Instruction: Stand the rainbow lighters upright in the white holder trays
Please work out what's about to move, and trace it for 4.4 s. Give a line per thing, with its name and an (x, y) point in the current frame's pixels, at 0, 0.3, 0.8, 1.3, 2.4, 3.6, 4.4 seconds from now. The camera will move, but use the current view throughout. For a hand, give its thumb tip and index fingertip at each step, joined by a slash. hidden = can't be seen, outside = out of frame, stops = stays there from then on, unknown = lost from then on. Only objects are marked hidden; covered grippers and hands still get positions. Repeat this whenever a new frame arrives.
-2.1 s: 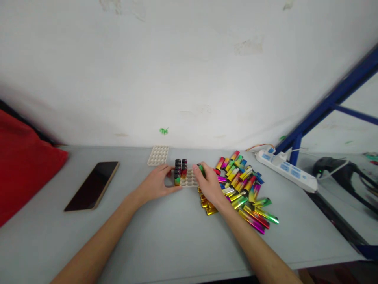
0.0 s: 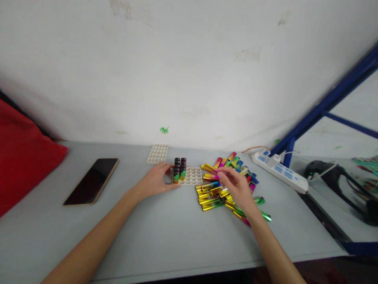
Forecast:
magenta and gold lighter: (220, 176) (203, 167) (198, 173) (197, 174) (186, 176) (182, 179) (182, 179)
right hand: (216, 172)/(213, 174) (201, 152)/(200, 160) (194, 158)/(196, 179) (194, 158)/(192, 176) (182, 179)/(181, 176) (234, 162)/(234, 162) (235, 149)/(238, 152)

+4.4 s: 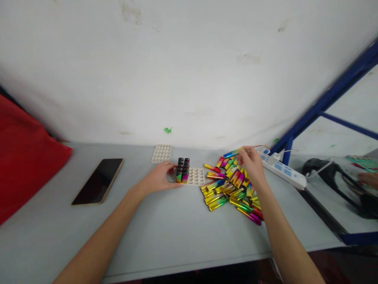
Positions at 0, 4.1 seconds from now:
blue and gold lighter: (231, 154) (185, 167)
right hand: (238, 148)/(240, 151) (252, 169)/(255, 170)

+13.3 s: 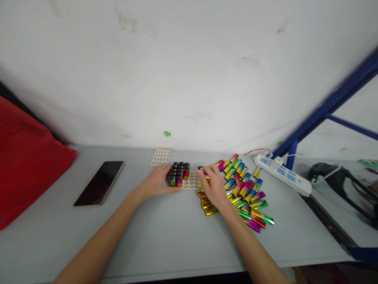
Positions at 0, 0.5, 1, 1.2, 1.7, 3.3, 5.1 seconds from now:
gold rainbow lighter: (203, 171) (188, 179) stops
green and gold lighter: hidden hidden hidden hidden hidden (206, 162) (204, 173)
left hand: (181, 189)/(177, 175) (181, 189)/(176, 176) (176, 189)/(176, 165) (157, 154)/(153, 141) (210, 234)/(215, 222) (174, 169)/(179, 161) (181, 190)/(180, 152)
right hand: (198, 170)/(200, 178) (185, 180)/(187, 182) (219, 160)/(214, 163) (219, 160)/(212, 163) (205, 175)/(199, 175) (205, 154)/(205, 162) (203, 162)/(193, 173)

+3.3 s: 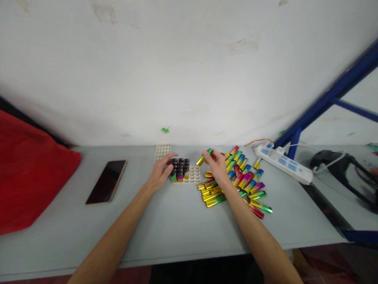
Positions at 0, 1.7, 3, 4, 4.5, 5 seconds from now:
green and gold lighter: (204, 157) (203, 168) (193, 172) (187, 175) stops
left hand: (174, 165)/(179, 156) (182, 184)/(179, 147) (185, 181)/(182, 150) (183, 181)/(182, 154) (182, 182)/(181, 151) (183, 182)/(181, 156)
right hand: (202, 149)/(204, 157) (201, 158)/(193, 168) (183, 177)/(192, 179) (210, 165)/(209, 161) (208, 156)/(204, 158) unknown

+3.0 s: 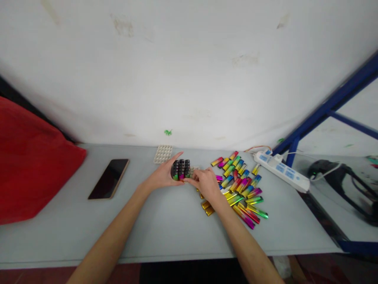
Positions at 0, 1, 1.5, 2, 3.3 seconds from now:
red and gold lighter: (217, 162) (211, 166) (213, 163) hidden (196, 165)
right hand: (182, 179)/(191, 182) (209, 169)/(208, 164) (208, 160)/(204, 161) unknown

